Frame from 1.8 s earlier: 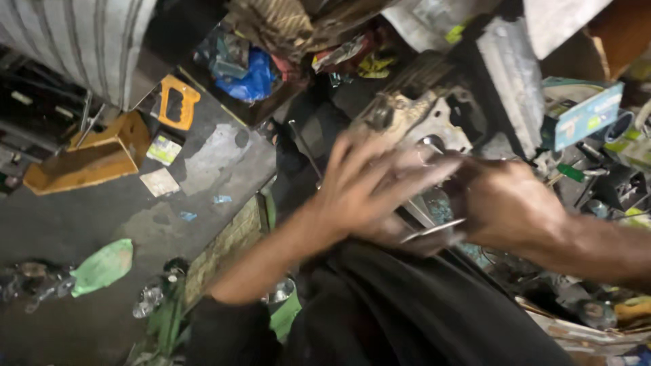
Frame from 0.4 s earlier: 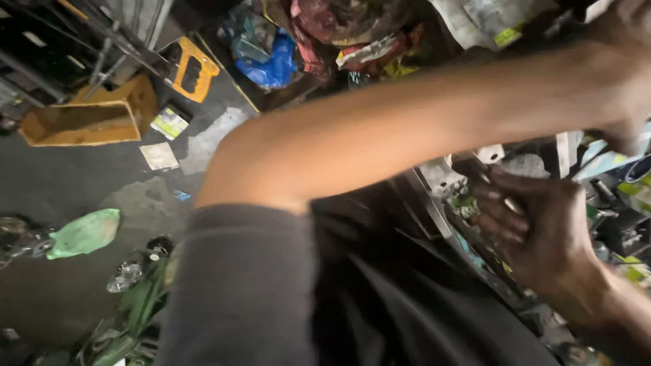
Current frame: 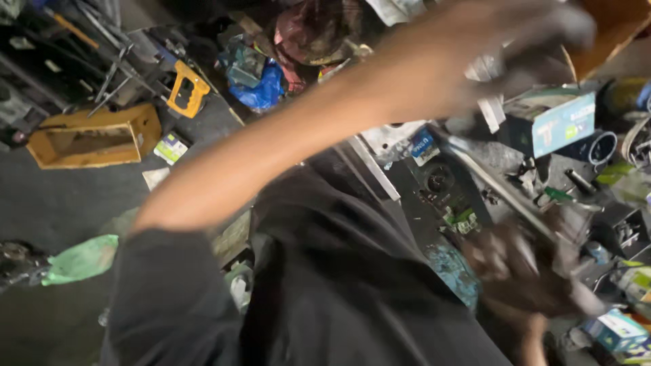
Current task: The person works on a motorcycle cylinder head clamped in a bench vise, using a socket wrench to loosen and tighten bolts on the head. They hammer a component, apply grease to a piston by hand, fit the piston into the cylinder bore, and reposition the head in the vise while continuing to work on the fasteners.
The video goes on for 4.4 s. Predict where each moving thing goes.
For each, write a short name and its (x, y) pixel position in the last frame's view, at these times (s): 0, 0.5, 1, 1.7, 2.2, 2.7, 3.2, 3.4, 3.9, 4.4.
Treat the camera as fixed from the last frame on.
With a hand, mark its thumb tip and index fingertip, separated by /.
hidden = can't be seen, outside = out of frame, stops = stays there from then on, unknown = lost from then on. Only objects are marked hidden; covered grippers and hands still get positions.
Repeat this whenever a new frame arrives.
steel T-handle cutter tool: (509, 195) (546, 217) (545, 218) (544, 220) (415, 197) (418, 206) (492, 240) (500, 255) (520, 227) (588, 284)
dirty grey rag: hidden (509, 186) (509, 186) (509, 186) (509, 186) (515, 175) (493, 234) (484, 255) (514, 218) hidden
blue cutter head: hidden hidden hidden (576, 221) (428, 171) (434, 205) (491, 251) hidden hidden hidden
left hand: (518, 83)/(534, 59) (350, 189)/(278, 114) (333, 223)/(246, 166) (348, 181)/(296, 114) (407, 227)/(428, 201) (412, 211)/(428, 199) (487, 223)/(509, 231) (513, 241)/(524, 253) (522, 240)/(538, 211) (618, 308)/(642, 326)
right hand: (572, 225)/(543, 215) (536, 209)/(532, 203) (510, 212)/(517, 211) (525, 215)/(542, 219) (394, 245)/(430, 227) (495, 189)/(514, 182) (505, 238)/(492, 222) (489, 260)/(486, 248) (512, 231)/(524, 227) (544, 306)/(537, 283)

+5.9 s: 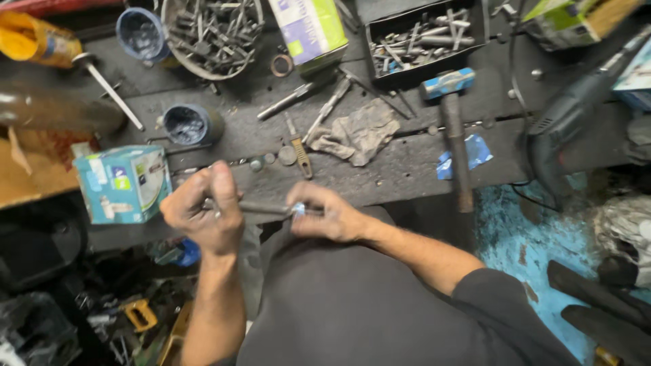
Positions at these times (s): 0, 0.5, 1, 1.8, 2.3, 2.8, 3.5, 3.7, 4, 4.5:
steel T-handle cutter tool: (259, 207) (259, 201) (258, 197) (228, 197) (263, 222) (253, 201) (260, 214) (252, 211) (245, 225) (206, 274)
silver toothed cutter head: hidden hidden hidden hidden hidden (370, 111) (315, 176) (300, 194) (287, 213) (242, 252)
left hand: (219, 164)/(228, 179) (223, 157)/(228, 191) (221, 156)/(222, 193) (169, 167)/(193, 192) (239, 207)/(263, 219) (264, 208)/(255, 185) (210, 183)/(253, 203) (207, 190)/(250, 204) (193, 203)/(240, 211) (142, 271)/(198, 263)
right hand: (294, 233)/(292, 190) (302, 198)/(289, 198) (296, 219)/(300, 181) (330, 163)/(329, 171) (384, 60)/(380, 38) (375, 111)/(373, 95) (300, 207)/(307, 206) (316, 157)/(317, 205) (312, 179)/(323, 231) (245, 224)/(267, 259)

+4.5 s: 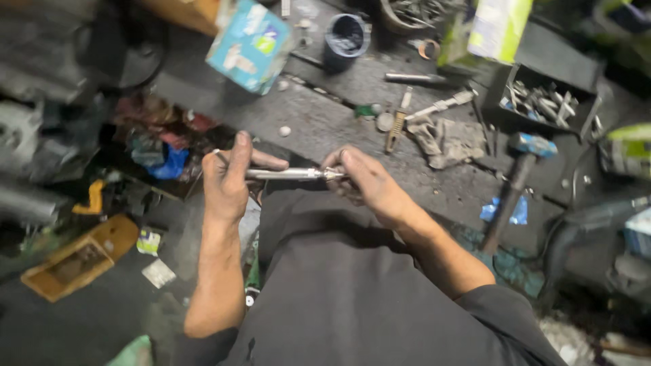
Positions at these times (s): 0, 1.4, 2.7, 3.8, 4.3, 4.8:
steel T-handle cutter tool: (287, 175) (183, 263) outside (46, 131) (102, 134) (60, 133)
silver toothed cutter head: (332, 175) (202, 233) hidden (20, 125) (94, 129) (44, 126)
left hand: (243, 134)/(279, 162) (129, 277)/(173, 265) outside outside outside outside
right hand: (350, 153)/(342, 195) (194, 201)/(219, 232) (17, 218)/outside (62, 128)/(33, 116) (109, 149)/(111, 140) (45, 118)/(64, 112)

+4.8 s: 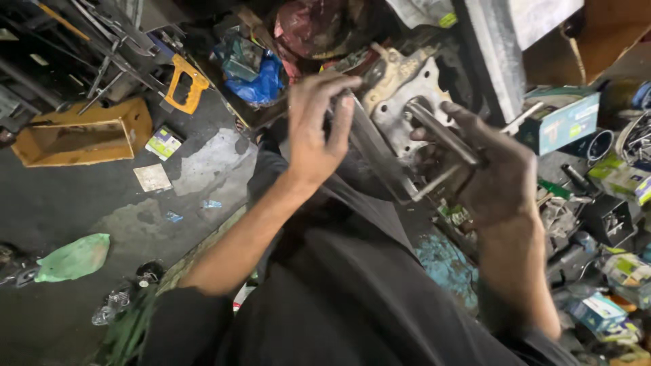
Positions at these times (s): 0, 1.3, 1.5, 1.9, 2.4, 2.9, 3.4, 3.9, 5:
steel T-handle cutter tool: (446, 134) (450, 151) (442, 135) (433, 149) (456, 165) (435, 141) (432, 136) (456, 151) (447, 153)
left hand: (349, 100)/(351, 83) (561, 102)/(581, 51) (472, 167)/(424, 157) (392, 222)/(381, 192) (581, 130)/(562, 89) (408, 218)/(382, 217) (448, 166)/(458, 116) (532, 131)/(474, 108) (561, 124)/(548, 84)
right hand: (478, 134)/(458, 117) (476, 150)/(453, 145) (523, 171)/(518, 139) (440, 162)/(438, 122) (445, 156)/(433, 142) (458, 164)/(438, 116) (421, 186)/(436, 150) (521, 155)/(505, 128) (486, 158)/(466, 145)

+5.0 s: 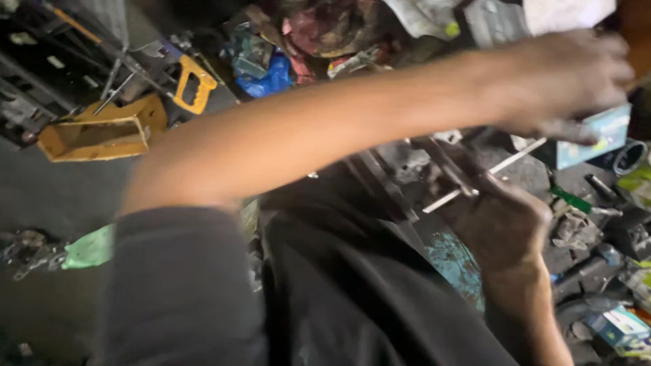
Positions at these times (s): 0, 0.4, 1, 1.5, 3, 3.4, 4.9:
steel T-handle cutter tool: (450, 168) (428, 149) (452, 168) (438, 155) (432, 155) (470, 179) hidden
left hand: (578, 142)/(566, 96) (411, 220)/(398, 210) (576, 114)/(605, 23) (415, 232)/(394, 223) (394, 223)/(362, 163) (582, 156)/(622, 100) (324, 126)/(292, 108)
right hand: (489, 178)/(468, 162) (471, 192)/(459, 148) (442, 156)/(434, 167) (490, 184)/(481, 149) (448, 184)/(444, 134) (472, 156)/(453, 158) unknown

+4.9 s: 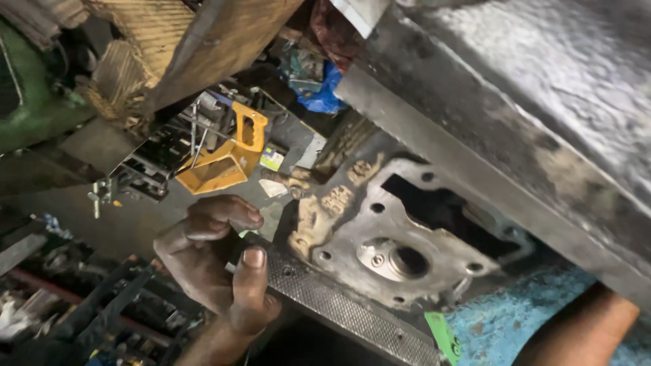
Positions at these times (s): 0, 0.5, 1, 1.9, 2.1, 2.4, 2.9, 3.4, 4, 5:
thin steel engine valve: hidden hidden hidden hidden hidden hidden hidden hidden outside (486, 239)
left hand: (257, 246)/(216, 226) (253, 250)/(219, 239) (310, 221)/(236, 203) (266, 269)/(261, 290) (298, 289)/(293, 307) (444, 344)/outside outside outside (603, 336)/(613, 318) (401, 216)/(445, 192)

